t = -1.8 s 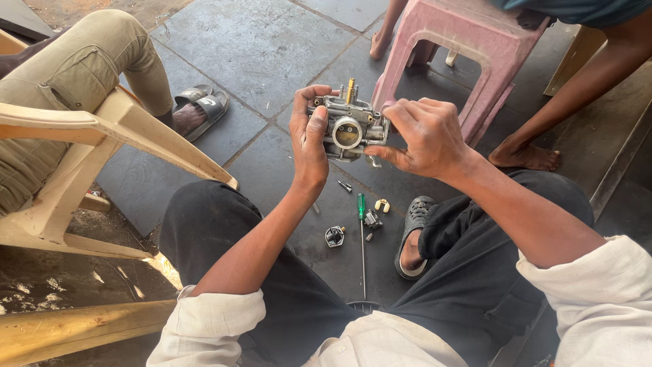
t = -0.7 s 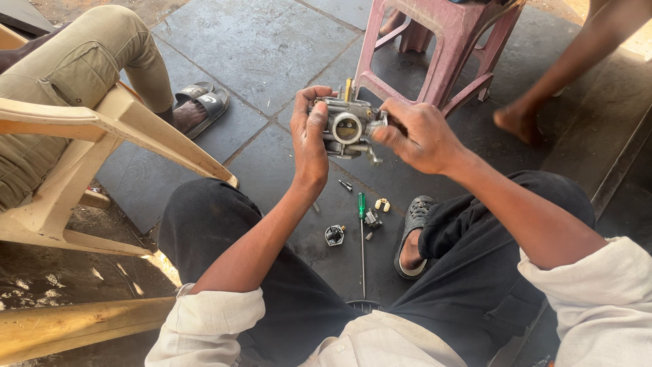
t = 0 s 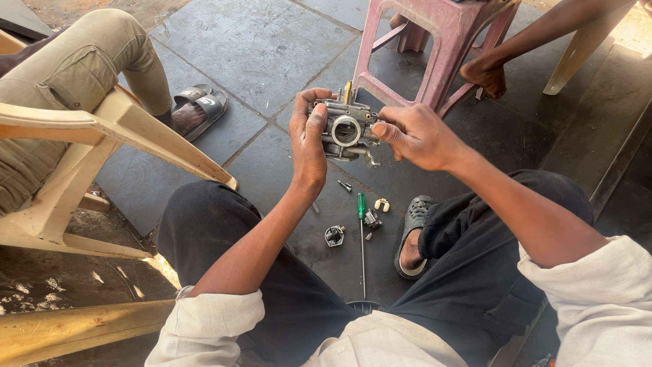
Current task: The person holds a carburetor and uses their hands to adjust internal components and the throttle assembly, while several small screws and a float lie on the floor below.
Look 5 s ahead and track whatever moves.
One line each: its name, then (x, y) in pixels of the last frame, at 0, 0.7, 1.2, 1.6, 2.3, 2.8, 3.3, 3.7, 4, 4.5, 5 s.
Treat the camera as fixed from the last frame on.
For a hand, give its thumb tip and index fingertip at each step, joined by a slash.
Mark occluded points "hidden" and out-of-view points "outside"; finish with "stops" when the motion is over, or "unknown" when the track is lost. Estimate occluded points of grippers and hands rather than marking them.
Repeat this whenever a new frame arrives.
silver metal carburetor: (347, 126) (347, 127) (348, 127) (350, 129) (348, 127) (358, 129) stops
left hand: (320, 106)/(329, 97) (320, 104)/(332, 102) (322, 103)/(330, 99) (327, 106)/(336, 104) (320, 103)/(334, 102) (333, 110)/(345, 107) (346, 121)/(345, 103) (344, 121)/(345, 104) (342, 126)/(346, 107) (326, 109)/(344, 102) (332, 117)/(347, 105)
right hand: (379, 132)/(388, 142) (370, 141)/(392, 137) (363, 154)/(381, 123) (377, 137)/(386, 145) (358, 151)/(388, 118) (363, 150)/(399, 121) (386, 122)/(397, 138) (388, 129)/(398, 142) (375, 159)/(405, 127) (367, 158)/(400, 123) (379, 158)/(398, 129)

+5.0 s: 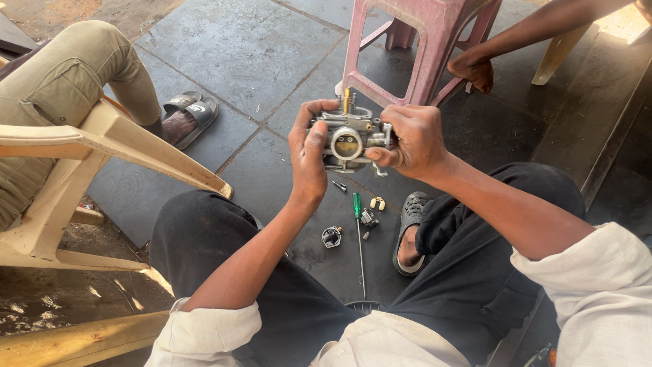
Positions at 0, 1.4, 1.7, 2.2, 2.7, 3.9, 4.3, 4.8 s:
silver metal carburetor: (348, 137) (342, 139) (341, 140) (341, 141) (336, 137) stops
left hand: (320, 123)/(335, 109) (316, 124)/(328, 111) (319, 126)/(326, 112) (317, 125)/(327, 110) (303, 116)/(324, 110) stops
right hand: (369, 161)/(387, 131) (361, 163)/(390, 136) (368, 143)/(380, 149) (359, 156)/(390, 144) (355, 164)/(382, 128) (362, 151)/(381, 135) (359, 166)/(378, 127) (356, 163)/(375, 132)

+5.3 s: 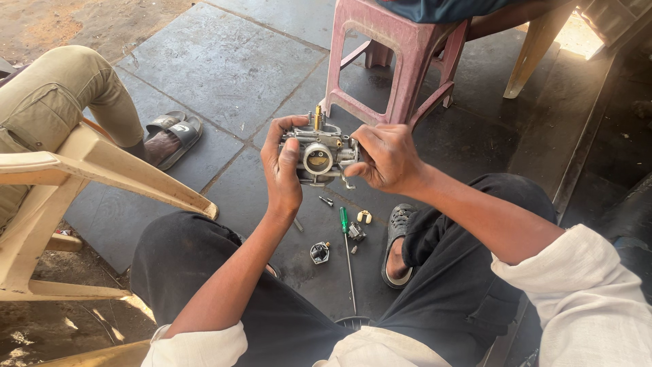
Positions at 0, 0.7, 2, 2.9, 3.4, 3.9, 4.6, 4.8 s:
left hand: (293, 140)/(305, 126) (280, 129)/(300, 123) (278, 129)/(301, 124) (279, 130)/(301, 125) stops
right hand: (343, 176)/(359, 147) (336, 176)/(356, 145) (331, 175)/(355, 138) (334, 172)/(356, 141) (335, 174)/(351, 139) (338, 173)/(353, 135) (340, 183)/(356, 138) (335, 177)/(359, 139)

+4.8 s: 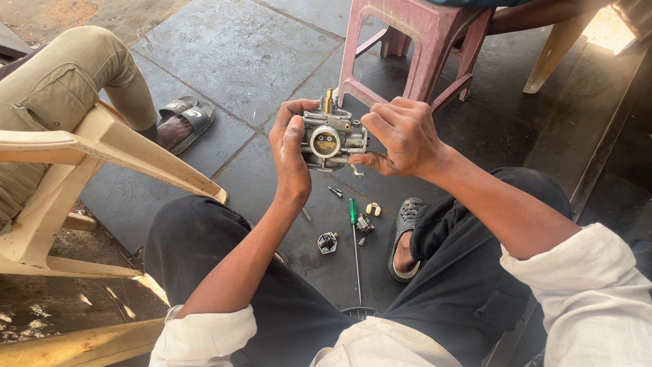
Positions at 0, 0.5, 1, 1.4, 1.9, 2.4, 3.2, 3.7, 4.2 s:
left hand: (297, 118)/(315, 109) (288, 113)/(306, 104) (302, 122)/(310, 105) (300, 127)/(316, 111) (297, 133)/(313, 111) (302, 134)/(315, 112) (300, 133)/(312, 112) (297, 128)/(312, 115) (300, 134)/(315, 115)
right hand: (347, 167)/(372, 129) (361, 151)/(371, 127) (355, 150)/(359, 148) (347, 172)/(373, 134) (355, 170)/(376, 140) (362, 153)/(377, 143) (359, 154)/(367, 141) (355, 154)/(368, 137) (357, 161)/(374, 143)

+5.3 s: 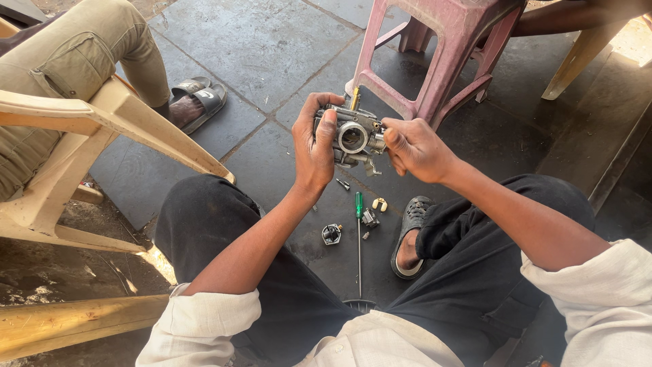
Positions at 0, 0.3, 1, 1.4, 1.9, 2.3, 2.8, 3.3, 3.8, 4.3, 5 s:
left hand: (332, 110)/(341, 105) (331, 111)/(342, 106) (331, 111)/(343, 106) (330, 111)/(342, 106) (322, 101)/(341, 99) (320, 98)/(342, 102) (318, 100)/(339, 102) (327, 105)/(341, 102) (327, 106)/(339, 103) (324, 102)/(340, 98) (336, 123)/(345, 100)
right hand: (392, 135)/(393, 153) (393, 130)/(396, 153) (393, 125)/(393, 155) (393, 127)/(390, 154) (376, 151)/(396, 124) (363, 153)/(395, 121) (375, 142)/(394, 138) (378, 144)/(400, 139) (371, 151)/(396, 135) (361, 159)/(389, 128) (372, 161)/(401, 144)

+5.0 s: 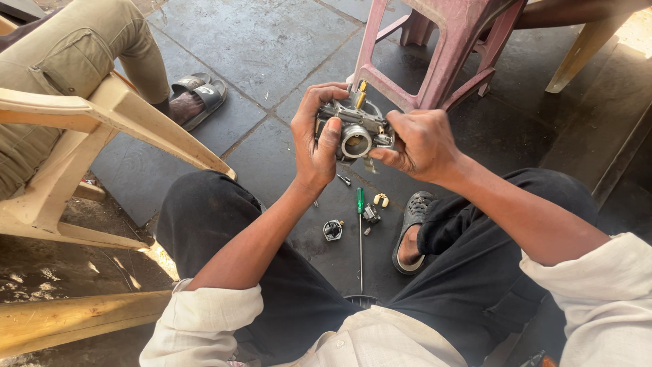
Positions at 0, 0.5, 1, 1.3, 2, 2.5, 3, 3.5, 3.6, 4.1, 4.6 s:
left hand: (336, 120)/(345, 97) (340, 130)/(348, 101) (340, 126)/(349, 102) (330, 109)/(345, 96) (322, 105)/(340, 93) (324, 120)/(340, 95) (321, 143)/(339, 104) (327, 140)/(343, 103) (325, 141)/(342, 103) (323, 134)/(343, 99) (320, 128)/(341, 96)
right hand: (372, 158)/(402, 140) (382, 157)/(391, 146) (388, 149)/(394, 162) (369, 160)/(402, 136) (386, 139)/(394, 132) (393, 139)/(396, 143) (394, 152)/(402, 145) (379, 172)/(400, 132) (375, 173)/(397, 128) (378, 169)/(398, 124) (376, 165)/(400, 124)

